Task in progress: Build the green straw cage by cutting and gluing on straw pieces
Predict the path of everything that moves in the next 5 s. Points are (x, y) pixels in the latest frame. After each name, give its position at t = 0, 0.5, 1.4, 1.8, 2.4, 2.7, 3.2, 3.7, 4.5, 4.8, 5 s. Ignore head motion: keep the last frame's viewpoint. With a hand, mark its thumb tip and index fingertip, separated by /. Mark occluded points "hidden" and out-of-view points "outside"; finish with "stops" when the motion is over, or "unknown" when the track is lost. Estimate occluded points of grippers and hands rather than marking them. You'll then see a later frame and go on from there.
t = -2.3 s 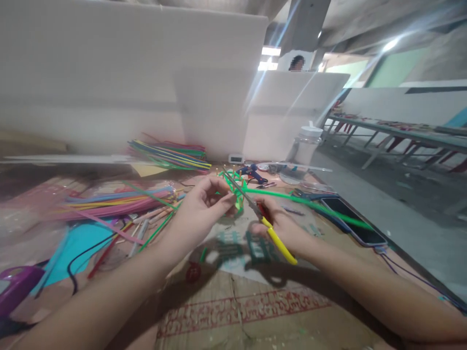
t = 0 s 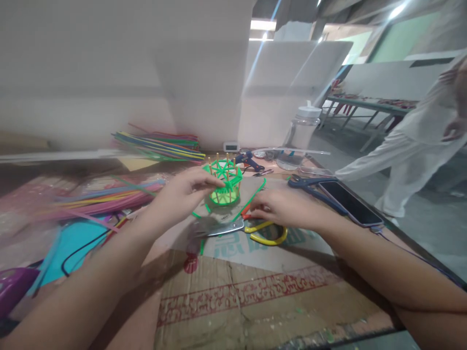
blue hot glue gun: (247, 159) (246, 158) (279, 152) (266, 175) (264, 179) stops
left hand: (218, 186)/(222, 188) (216, 184)/(218, 190) (212, 187)/(216, 181) (214, 188)/(218, 182) stops
right hand: (252, 215)/(250, 216) (252, 163)/(254, 157) (267, 164)/(268, 166) (258, 188)/(259, 188) (254, 190)/(258, 187) (253, 190)/(259, 189) (253, 191)/(257, 187) (251, 191)/(257, 188) (253, 192)/(255, 189) (252, 192)/(254, 187) (253, 193)/(257, 190)

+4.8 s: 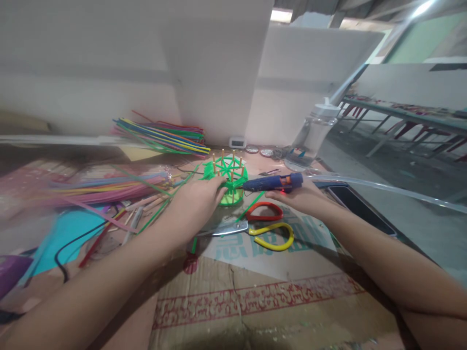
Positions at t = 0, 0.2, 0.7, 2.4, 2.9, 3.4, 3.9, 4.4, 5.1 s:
blue hot glue gun: (274, 183) (274, 184) (274, 183) (276, 186) (300, 158) (254, 149) (250, 157) stops
left hand: (223, 190)/(222, 184) (222, 189)/(222, 183) (222, 189)/(223, 184) (223, 189)/(222, 183) (222, 188)/(221, 184) (206, 181)/(217, 180) (210, 176)/(214, 180) (231, 190)/(233, 192) (224, 184)/(225, 181)
right hand: (261, 193)/(262, 187) (262, 194)/(266, 191) (261, 193)/(262, 186) (262, 196)/(266, 191) (289, 166)/(286, 181) (248, 157)/(251, 158) (256, 170)/(257, 167) (243, 199)/(245, 208) (241, 196)/(246, 208)

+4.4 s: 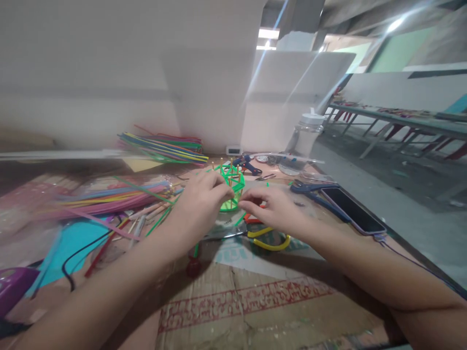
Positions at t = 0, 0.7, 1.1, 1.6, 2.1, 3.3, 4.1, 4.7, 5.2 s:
left hand: (229, 194)/(231, 197) (223, 189)/(223, 187) (224, 191)/(223, 190) (224, 191)/(223, 191) (224, 190)/(228, 185) (224, 193)/(233, 189) stops
right hand: (240, 203)/(243, 211) (238, 200)/(244, 211) (239, 201)/(244, 211) (234, 201)/(242, 212) (232, 199)/(241, 210) (241, 203)/(234, 202) (243, 194)/(241, 196) (236, 195)/(237, 203) (236, 192)/(238, 204)

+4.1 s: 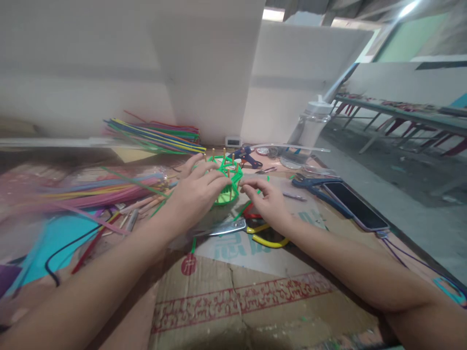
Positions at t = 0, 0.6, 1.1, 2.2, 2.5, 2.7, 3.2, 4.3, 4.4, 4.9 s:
left hand: (224, 188)/(229, 185) (224, 188)/(233, 182) (222, 188)/(232, 183) (215, 172)/(209, 173) (223, 182)/(231, 178) (227, 190)/(235, 180) (230, 190)/(234, 183) (194, 178)/(189, 182) (197, 181)/(196, 184) (203, 172)/(196, 183)

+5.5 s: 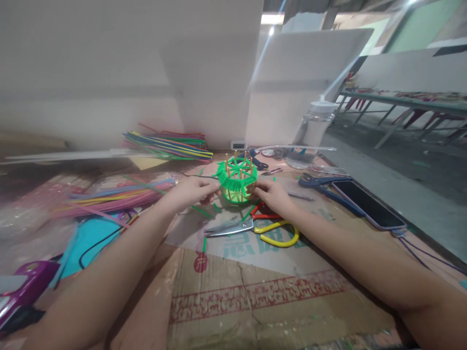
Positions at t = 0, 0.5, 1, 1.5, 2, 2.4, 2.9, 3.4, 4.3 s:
left hand: (222, 186)/(218, 197) (220, 186)/(214, 195) (212, 172)/(208, 187) (220, 189)/(221, 188) (221, 188)/(223, 190) (234, 199)/(232, 189) (235, 194)/(235, 178) (235, 196)/(236, 184) (240, 198)/(241, 186)
right hand: (252, 190)/(247, 192) (252, 190)/(247, 191) (251, 190)/(247, 191) (252, 188)/(247, 191) (252, 188)/(248, 191) (252, 190)/(246, 191) (258, 181)/(256, 192) (246, 186)/(243, 196) (245, 185)/(244, 196)

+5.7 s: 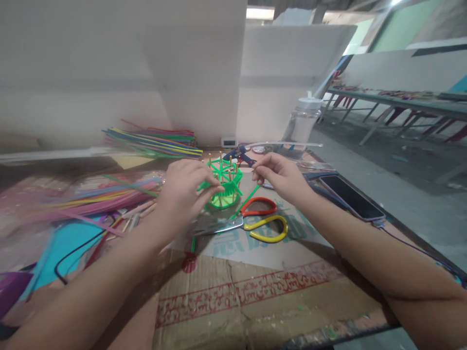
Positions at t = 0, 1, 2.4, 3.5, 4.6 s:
scissors with red and yellow handles: (243, 222) hidden (254, 197) (252, 198) (247, 225)
left hand: (221, 184)/(215, 186) (214, 187)/(219, 178) (204, 184)/(213, 171) (202, 184)/(214, 173) (213, 186)/(216, 176)

